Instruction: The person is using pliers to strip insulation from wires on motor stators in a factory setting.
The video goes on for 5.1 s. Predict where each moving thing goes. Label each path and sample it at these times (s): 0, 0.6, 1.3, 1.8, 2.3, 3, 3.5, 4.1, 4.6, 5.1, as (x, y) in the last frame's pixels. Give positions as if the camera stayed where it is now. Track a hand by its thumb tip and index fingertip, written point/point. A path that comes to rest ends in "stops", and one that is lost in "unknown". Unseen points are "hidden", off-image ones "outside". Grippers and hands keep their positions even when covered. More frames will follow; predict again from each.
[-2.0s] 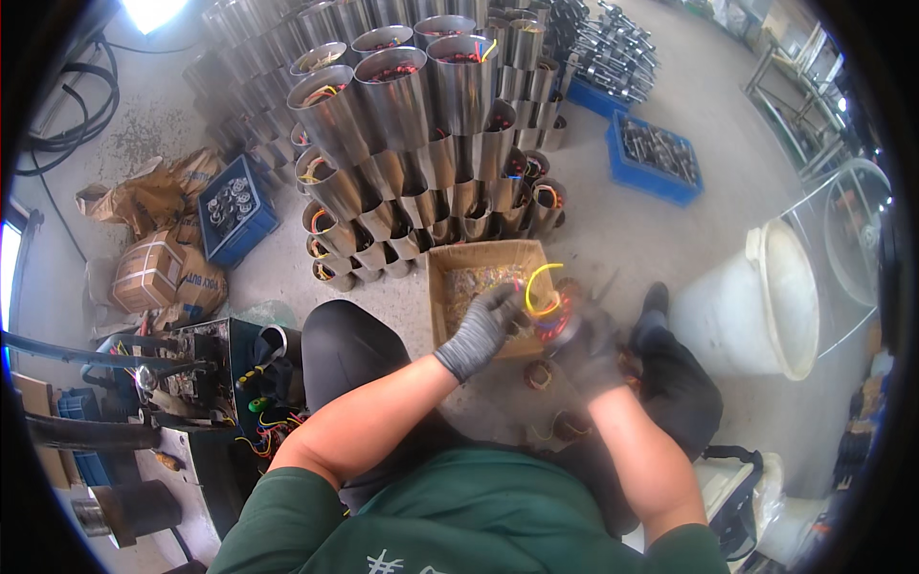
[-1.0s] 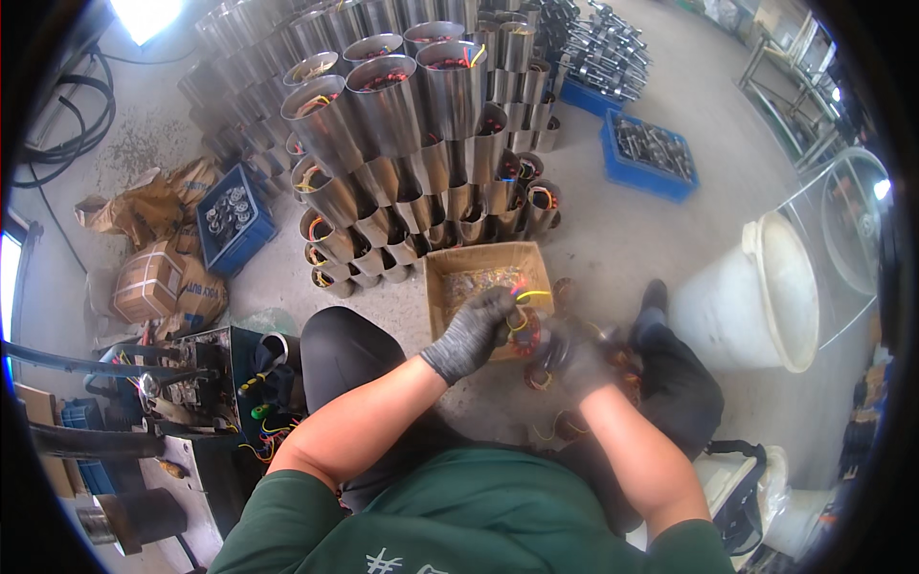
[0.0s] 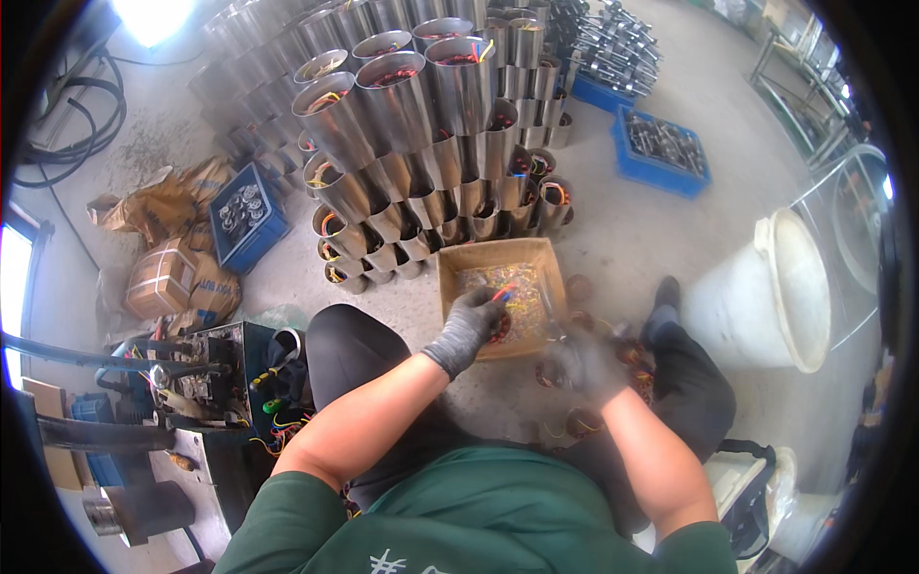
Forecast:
metal scissor-style pliers: (553, 330) (539, 335) (539, 333) hidden hidden hidden (629, 286) (603, 312) (598, 297) (606, 297)
motor stator with colored wires: (495, 324) (504, 332) (506, 349) (429, 265) (272, 435) (332, 443) hidden hidden hidden hidden
motor stator with colored wires: hidden hidden hidden hidden (563, 364) (573, 358) (619, 317) (563, 319) (561, 316) (568, 312)
left hand: (507, 302)/(508, 307) (516, 317)/(519, 314) (522, 326)/(524, 322) (394, 266)/(403, 259) (262, 424)/(271, 423) (331, 449)/(322, 444) (303, 336)/(301, 322) (545, 318)/(547, 295) (565, 324)/(562, 290) (559, 320)/(560, 301)
right hand: (556, 332)/(549, 326) (537, 350)/(532, 339) (547, 330)/(538, 329) (587, 311)/(590, 317) (570, 358)/(568, 362) (578, 340)/(583, 339) (629, 307)/(633, 294) (582, 301)/(581, 293) (572, 308)/(573, 295) (579, 307)/(583, 296)

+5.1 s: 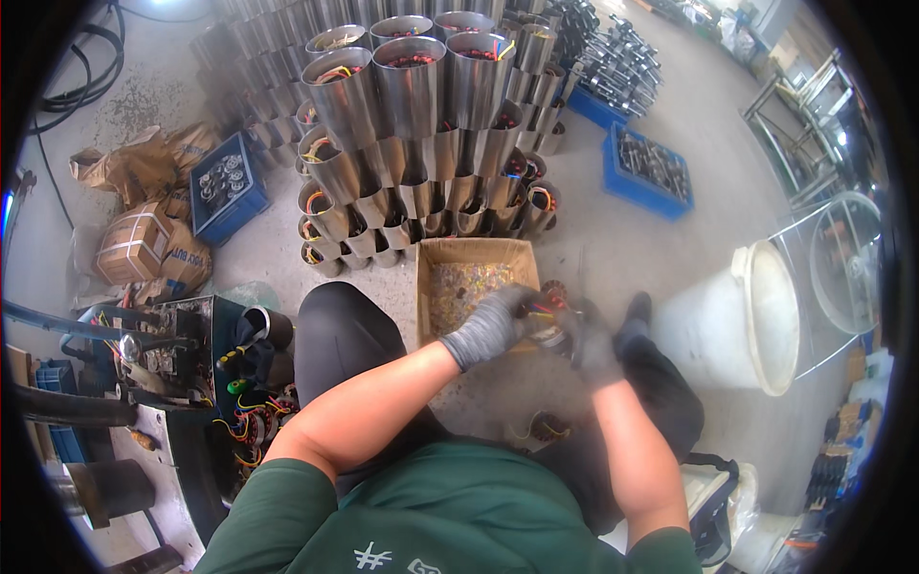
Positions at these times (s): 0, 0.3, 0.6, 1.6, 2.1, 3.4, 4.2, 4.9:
metal scissor-style pliers: (586, 304) (603, 292) (628, 287) (553, 335) (545, 333) (522, 346) (631, 292) hidden
motor stator with colored wires: (547, 316) (561, 314) (586, 302) (527, 318) (489, 323) (475, 361) (261, 292) (262, 481)
left hand: (539, 322)/(541, 304) (494, 263)/(494, 264) (474, 251)/(479, 248) (517, 281)/(519, 287) (510, 301)/(508, 305) (493, 338)/(501, 330) (222, 317)/(236, 299) (262, 472)/(262, 471)
right hand: (558, 311)/(563, 302) (576, 303)/(581, 295) (604, 296)/(611, 290) (550, 307)/(552, 304) (532, 341)/(534, 323) (521, 345)/(516, 338) (621, 297)/(625, 299) (592, 351)/(590, 340)

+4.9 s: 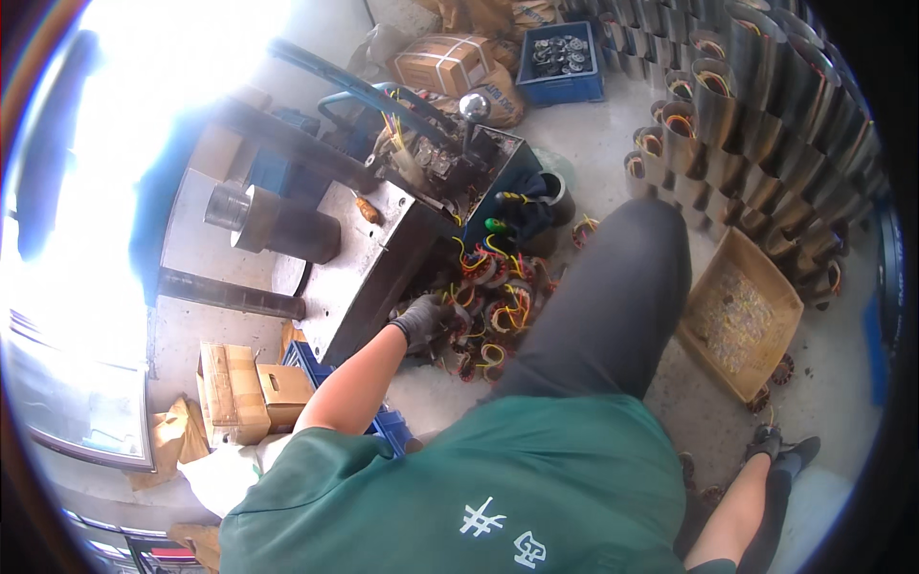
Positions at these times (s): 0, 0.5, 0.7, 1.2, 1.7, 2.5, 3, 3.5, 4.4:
metal scissor-style pliers: hidden hidden hidden (842, 383) (808, 387) (788, 399) (772, 397) (764, 389) (751, 388)
motor stator with colored wires: (767, 435) (775, 427) (807, 396) (801, 378) (770, 379) (770, 384) (769, 368) (747, 329) (733, 335)
left hand: (456, 307)/(457, 305) (464, 287)/(460, 279) (536, 230)/(537, 212) (789, 377)/(817, 345) (768, 364)/(771, 365) (772, 377)/(773, 368) (782, 318)/(780, 336) (768, 309)/(763, 323) (755, 327)/(745, 331)
right hand: (751, 447)/(758, 437) (787, 413)/(781, 412) (815, 397)/(815, 388) (816, 380)/(817, 374) (780, 392)/(786, 384) (768, 393)/(783, 388) (759, 385)/(778, 376) (752, 390)/(758, 375) (744, 387)/(742, 384)

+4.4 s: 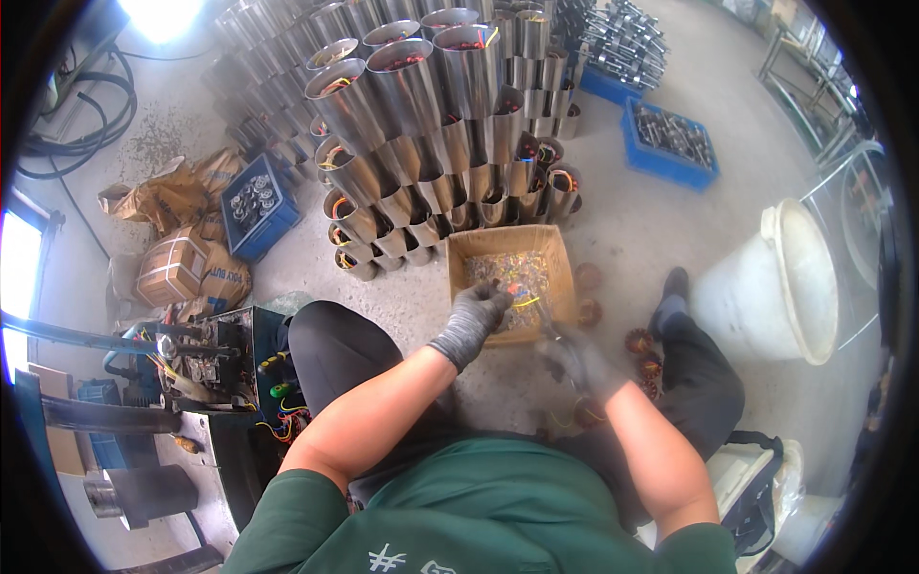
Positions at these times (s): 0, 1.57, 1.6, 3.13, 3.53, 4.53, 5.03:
metal scissor-style pliers: (551, 330) (557, 328) (558, 327) hidden hidden hidden (650, 257)
motor stator with colored wires: (498, 316) (505, 327) (505, 327) (277, 438) (308, 490) hidden hidden
motor stator with colored wires: hidden hidden hidden hidden hidden (602, 331) (594, 290)
left hand: (511, 292)/(506, 303) (516, 304)/(519, 308) (515, 303)/(519, 307) (253, 425)/(260, 426) (308, 477)/(309, 471) (447, 271)/(453, 254) (586, 309)/(574, 286)
right hand: (543, 337)/(542, 335) (552, 330)/(550, 332) (552, 330)/(550, 332) (610, 294)/(603, 295) (584, 304)/(594, 294) (599, 320)/(607, 318) (606, 290)/(635, 266)

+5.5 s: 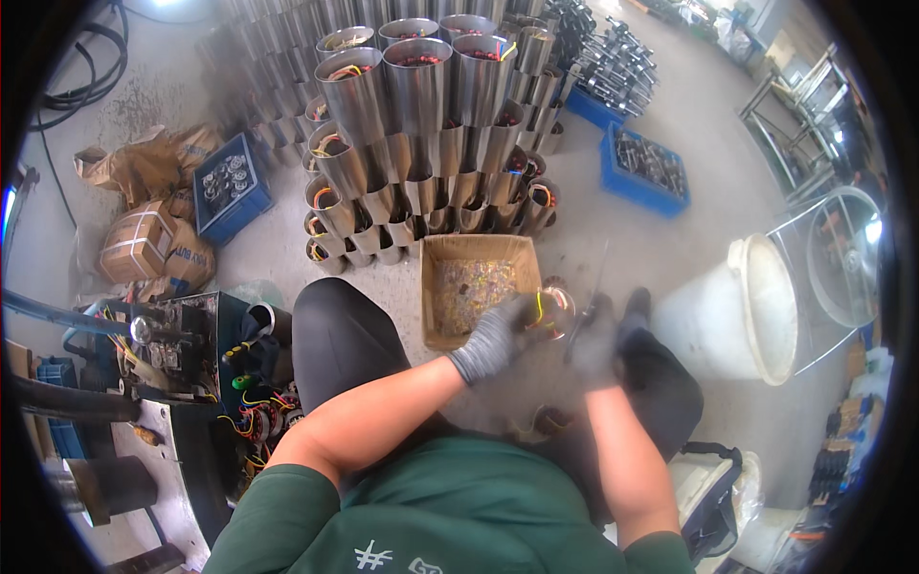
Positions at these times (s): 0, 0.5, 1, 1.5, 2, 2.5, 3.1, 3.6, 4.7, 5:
metal scissor-style pliers: (592, 298) (583, 305) (565, 299) (566, 306) (547, 342) (546, 335) (547, 332) (533, 337) (528, 338) (527, 341)
motor stator with colored wires: (547, 313) (548, 324) (541, 317) (529, 326) (507, 335) (487, 332) (480, 320) (479, 331) (470, 322) (478, 330)
left hand: (546, 329)/(544, 300) (501, 265)/(502, 267) (508, 283)/(510, 279) (524, 303)/(524, 295) (522, 308)/(524, 311) (507, 320)/(505, 325) (492, 302)/(493, 309) (490, 305)/(491, 313) (478, 296)/(480, 305) (493, 312)/(491, 320)
right hand: (559, 311)/(581, 298) (562, 313)/(569, 302) (558, 298)/(557, 295) (545, 312)/(558, 305) (530, 341)/(535, 327) (536, 348)/(533, 329) (541, 350)/(534, 337) (525, 348)/(521, 345) (526, 356)/(539, 340) (518, 356)/(527, 343)

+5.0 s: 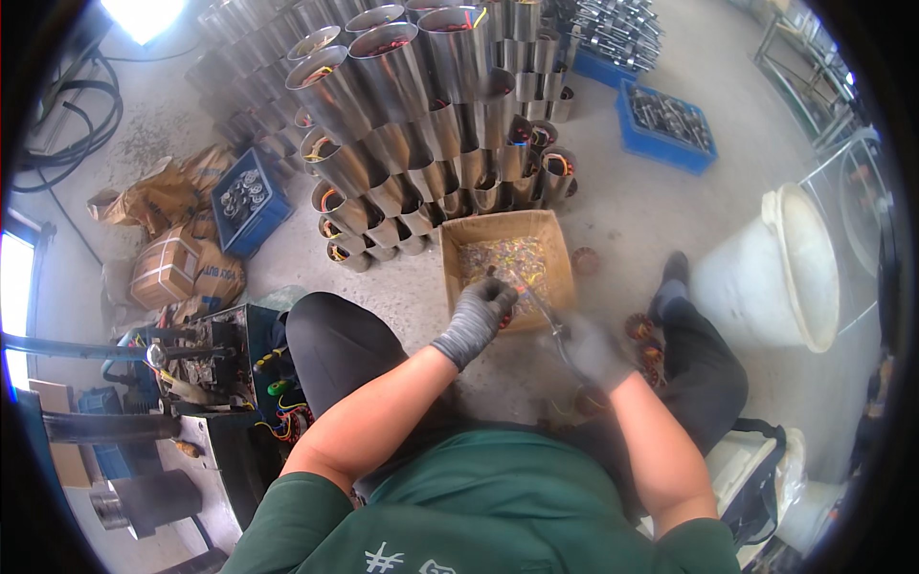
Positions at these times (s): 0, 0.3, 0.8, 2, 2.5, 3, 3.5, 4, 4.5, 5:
metal scissor-style pliers: (553, 321) (551, 318) hidden (633, 293) (630, 215) (602, 274) (636, 254) (622, 263) (569, 315) (563, 328)
motor stator with colored wires: (501, 314) (505, 313) (425, 238) (311, 447) hidden hidden hidden hidden hidden hidden
motor stator with colored wires: hidden hidden hidden hidden (596, 242) (560, 296) (590, 276) (579, 271) (524, 306) (519, 306)
left hand: (515, 293)/(514, 302) (515, 301)/(513, 306) (382, 218)/(393, 219) (312, 444)/(296, 430) (366, 306)/(361, 281) (545, 321)/(533, 265) (504, 279)/(505, 274) (548, 293)/(548, 285) (520, 267)/(524, 261) (523, 279)/(534, 280)
right hand: (544, 338)/(554, 324) (557, 311)/(551, 324) (609, 293)/(609, 304) (627, 299)/(633, 302) (608, 234)/(610, 226) (574, 292)/(581, 278) (600, 269)/(610, 255) (596, 274)/(604, 265) (541, 320)/(550, 307) (539, 335)/(545, 310)

